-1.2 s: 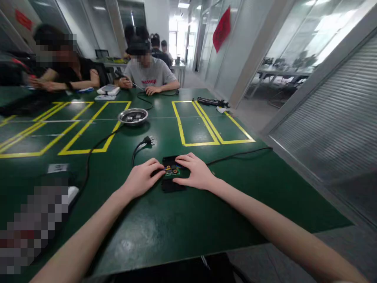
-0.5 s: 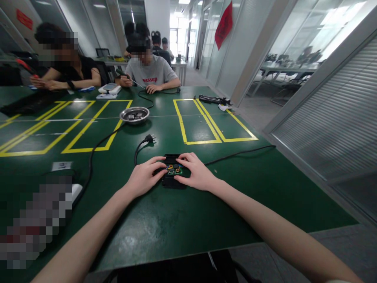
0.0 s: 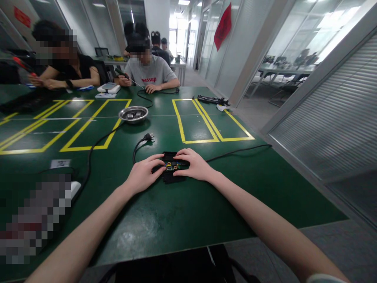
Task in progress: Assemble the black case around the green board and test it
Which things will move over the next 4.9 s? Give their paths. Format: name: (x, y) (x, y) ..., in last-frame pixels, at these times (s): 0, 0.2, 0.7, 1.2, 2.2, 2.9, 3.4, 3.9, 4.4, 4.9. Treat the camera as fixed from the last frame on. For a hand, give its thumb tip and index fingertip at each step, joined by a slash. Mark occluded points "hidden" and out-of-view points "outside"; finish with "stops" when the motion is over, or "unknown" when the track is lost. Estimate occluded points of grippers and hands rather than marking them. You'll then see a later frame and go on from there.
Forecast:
green circuit board with black power cord: (172, 167) (171, 167) (173, 167) (173, 167) (174, 177) (174, 177) (174, 176) stops
left hand: (164, 168)/(164, 168) (164, 168)/(164, 169) (164, 168)/(165, 169) (160, 171)/(162, 170) (162, 180)/(163, 181) (160, 178)/(159, 182) (161, 177)/(162, 181) (161, 174)/(162, 176) stops
right hand: (172, 176)/(170, 161) (176, 169)/(174, 159) (189, 164)/(189, 166) (191, 165)/(191, 167) (190, 172)/(193, 174) (190, 176)/(199, 175) (186, 172)/(198, 175) (185, 167)/(193, 171) (187, 167)/(188, 172) (183, 166)/(189, 172)

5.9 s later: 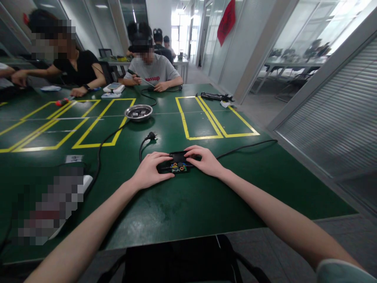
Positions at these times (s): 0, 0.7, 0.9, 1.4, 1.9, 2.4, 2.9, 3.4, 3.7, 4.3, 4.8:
black case top half: (178, 156) (177, 156) (178, 156) (179, 159) (178, 158) (178, 159) (178, 163) (180, 165) (179, 167) (180, 170) (182, 169)
left hand: (172, 174)/(173, 160) (173, 175)/(172, 151) (172, 174)/(171, 152) (172, 177)/(170, 156) (172, 177)/(171, 155) (173, 176)/(171, 156) (174, 171)/(172, 163) (173, 176)/(173, 165) (173, 176)/(174, 169) (173, 178)/(174, 171) (174, 179)/(177, 168)
right hand: (187, 159)/(184, 159) (186, 159)/(181, 152) (187, 159)/(181, 152) (188, 158)/(184, 155) (187, 158)/(184, 156) (187, 160)/(186, 157) (187, 164)/(185, 162) (185, 172)/(186, 166) (183, 175)/(186, 170) (186, 179)/(187, 171) (195, 177)/(191, 168)

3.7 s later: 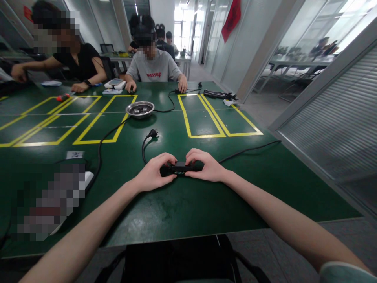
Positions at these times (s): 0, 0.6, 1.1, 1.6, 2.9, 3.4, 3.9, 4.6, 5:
black case bottom half: (181, 172) (182, 174) (184, 173) (184, 175) (184, 171) (183, 173) (183, 170) (185, 170) (226, 122)
black case top half: (181, 165) (182, 168) (184, 168) (183, 165) (184, 165) (183, 167) (183, 166) (185, 166) (226, 118)
left hand: (174, 175)/(175, 168) (174, 177)/(175, 169) (175, 177)/(178, 167) (176, 172)/(175, 166) (180, 173)/(180, 165) (179, 164)/(181, 165) (181, 172)/(179, 162) (180, 169)/(180, 158) (175, 169)/(181, 156)
right hand: (185, 174)/(188, 169) (187, 178)/(189, 170) (197, 176)/(192, 167) (194, 175)/(199, 173) (185, 172)/(182, 165) (187, 173)/(179, 164) (185, 173)/(181, 164) (186, 173)/(176, 160) (220, 121)/(222, 110)

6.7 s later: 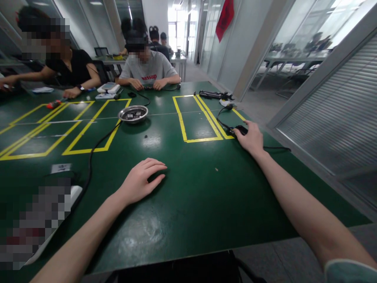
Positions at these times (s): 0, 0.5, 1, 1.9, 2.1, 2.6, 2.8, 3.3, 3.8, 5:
green circuit board with black power cord: (240, 130) (244, 128) (238, 134) (178, 178) (179, 175) (175, 171) (174, 174) (174, 169) (173, 166) (175, 172)
black case bottom half: (240, 133) (242, 132) (234, 137) (174, 188) (170, 193) (170, 193) (169, 189) stops
black case top half: (237, 130) (234, 131) (229, 132) (174, 167) (171, 170) (171, 164) (167, 164) stops
left hand: (164, 175)/(168, 171) (164, 177)/(169, 174) (165, 176)/(168, 174) (169, 185)/(174, 176) (170, 185)/(174, 174) (175, 191)/(175, 166) (174, 184)/(174, 167) (170, 174)/(169, 163) (156, 169)/(155, 170) (157, 179)/(160, 174)
right hand: (236, 129)/(242, 122) (238, 129)/(242, 125) (231, 134)/(235, 133) (185, 182)/(180, 167) (190, 175)/(191, 176) (185, 171)/(184, 170) (184, 172)/(184, 172) (183, 169)/(184, 169) (183, 165)/(184, 167) (188, 171)/(186, 172)

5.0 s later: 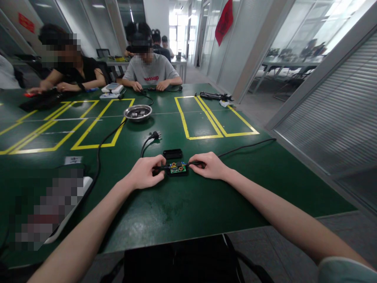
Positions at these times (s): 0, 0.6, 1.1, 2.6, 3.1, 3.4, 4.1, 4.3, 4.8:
left hand: (162, 173)/(164, 168) (169, 175)/(168, 168) (161, 170)/(161, 169) (163, 166)/(161, 170) (161, 158)/(162, 154) (163, 157)/(165, 153) stops
right hand: (190, 166)/(188, 167) (188, 168)/(187, 168) (188, 166)/(185, 166) (186, 164)/(187, 168) (187, 155)/(184, 155) stops

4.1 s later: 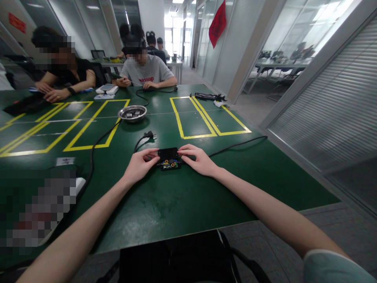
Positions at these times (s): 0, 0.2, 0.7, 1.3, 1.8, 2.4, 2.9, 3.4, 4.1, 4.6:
black case bottom half: (171, 167) (171, 167) (171, 167) (171, 167) (171, 167) (174, 169) (175, 171) (175, 166) (179, 172) (177, 174)
black case top half: (168, 153) (169, 154) (169, 154) (170, 160) (171, 162) (174, 165) (175, 167) (175, 161) (180, 167) (177, 169)
left hand: (160, 158)/(161, 151) (160, 158)/(161, 151) (160, 158)/(161, 151) (160, 155)/(162, 157) (163, 160)/(164, 162) (172, 168)/(163, 166) (176, 175)/(164, 172) (173, 169)/(172, 159) (174, 174)/(177, 162) (176, 176)/(178, 166)
right hand: (182, 157)/(174, 156) (182, 157)/(175, 156) (182, 156)/(176, 157) (184, 157)/(177, 152) (181, 162)/(175, 156) (179, 170)/(178, 164) (176, 173)/(177, 168) (180, 165)/(174, 159) (183, 159)/(181, 164) (179, 177)/(181, 170)

